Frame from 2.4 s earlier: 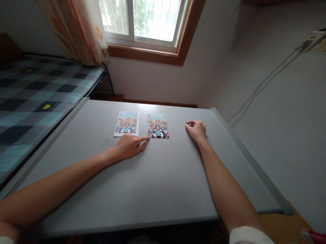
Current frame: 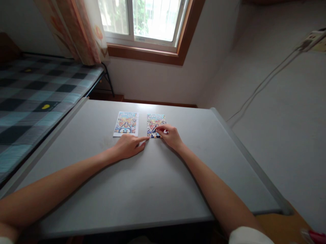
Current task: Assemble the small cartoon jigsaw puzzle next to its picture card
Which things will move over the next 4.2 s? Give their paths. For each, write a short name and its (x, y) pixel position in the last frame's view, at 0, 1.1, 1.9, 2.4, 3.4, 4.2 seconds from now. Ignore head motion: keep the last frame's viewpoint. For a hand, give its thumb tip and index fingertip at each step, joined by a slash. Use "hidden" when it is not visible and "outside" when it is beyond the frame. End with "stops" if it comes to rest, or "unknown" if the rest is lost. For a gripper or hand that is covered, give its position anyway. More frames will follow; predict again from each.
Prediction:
right hand: (157, 131)/(155, 131) (154, 132)/(153, 132) (155, 135)/(151, 137) (155, 136)/(150, 138) (158, 135)/(153, 137) (162, 131)/(156, 133)

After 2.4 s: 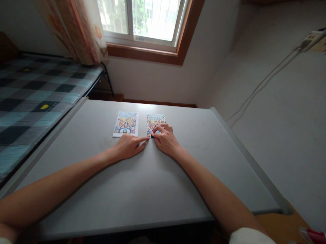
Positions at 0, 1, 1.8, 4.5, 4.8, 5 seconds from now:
right hand: (155, 136)/(150, 138) (158, 135)/(153, 137) (162, 131)/(156, 133) (171, 126)/(165, 127) (171, 127)/(165, 126) (166, 129)/(161, 125)

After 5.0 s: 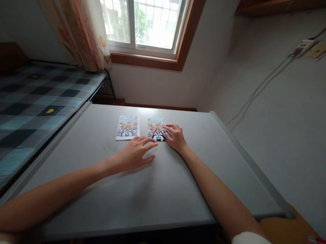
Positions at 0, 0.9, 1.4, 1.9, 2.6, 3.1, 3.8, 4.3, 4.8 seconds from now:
left hand: (155, 157)/(160, 147) (149, 148)/(153, 139) stops
right hand: (166, 132)/(162, 128) (162, 134)/(159, 129) (162, 134)/(159, 130) (161, 135)/(159, 130) (161, 134)/(159, 131) (162, 133)/(160, 130) (162, 134)/(160, 129) (160, 135)/(161, 127) (159, 135)/(160, 125)

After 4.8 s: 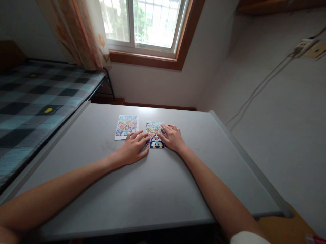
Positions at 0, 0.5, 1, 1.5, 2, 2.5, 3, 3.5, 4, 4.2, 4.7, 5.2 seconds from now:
right hand: (158, 134)/(160, 125) (159, 134)/(160, 125) (162, 131)/(160, 131) (162, 132)/(159, 135) (162, 132)/(159, 135) (161, 132)/(160, 136) (161, 132)/(160, 135) (161, 132)/(159, 132) (159, 137)/(159, 127) stops

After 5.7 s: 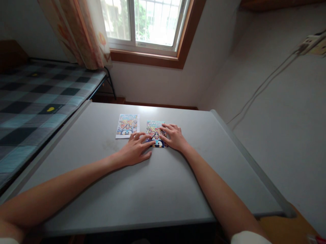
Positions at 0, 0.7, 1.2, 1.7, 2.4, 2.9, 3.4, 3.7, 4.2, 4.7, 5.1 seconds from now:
colorful cartoon jigsaw puzzle: (157, 134) (157, 134) (157, 134) (157, 134) (157, 134) (157, 134) (157, 134) (157, 134) (157, 133) (162, 130) (175, 124)
left hand: (151, 152)/(157, 144) (150, 150)/(155, 145) (150, 151)/(156, 145) (150, 153)/(156, 146) (150, 151)/(157, 145) (151, 152)/(157, 146) (150, 149)/(156, 141) (150, 147)/(153, 134) (150, 147)/(153, 135) (151, 147)/(152, 137) (150, 147)/(152, 138)
right hand: (160, 136)/(159, 129) (160, 136)/(159, 129) (160, 136)/(159, 128) (160, 136)/(159, 129) (160, 136)/(159, 129) (160, 136)/(159, 129) (160, 136)/(159, 128) (156, 137)/(156, 127) (152, 142)/(152, 129) (153, 140)/(155, 128) (167, 132)/(167, 124)

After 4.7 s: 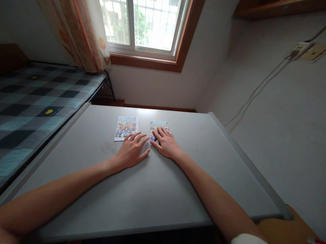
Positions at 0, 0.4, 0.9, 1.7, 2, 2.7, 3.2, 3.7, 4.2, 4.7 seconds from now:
colorful cartoon jigsaw puzzle: (160, 133) (173, 127) (192, 125) (197, 125) (197, 125) (197, 125) (201, 124) stops
white-bordered cartoon picture card: (127, 128) (127, 128) (127, 128) (133, 130) (138, 131) (177, 120) (176, 120) (179, 121) (184, 120) (184, 120)
right hand: (151, 142)/(153, 131) (165, 134)/(165, 126) (183, 129)/(185, 123) (158, 138)/(153, 132) (150, 145)/(147, 138) (185, 128)/(185, 124) (191, 127)/(194, 124) (174, 130)/(174, 126) (179, 129)/(179, 125) (191, 126)/(194, 124)

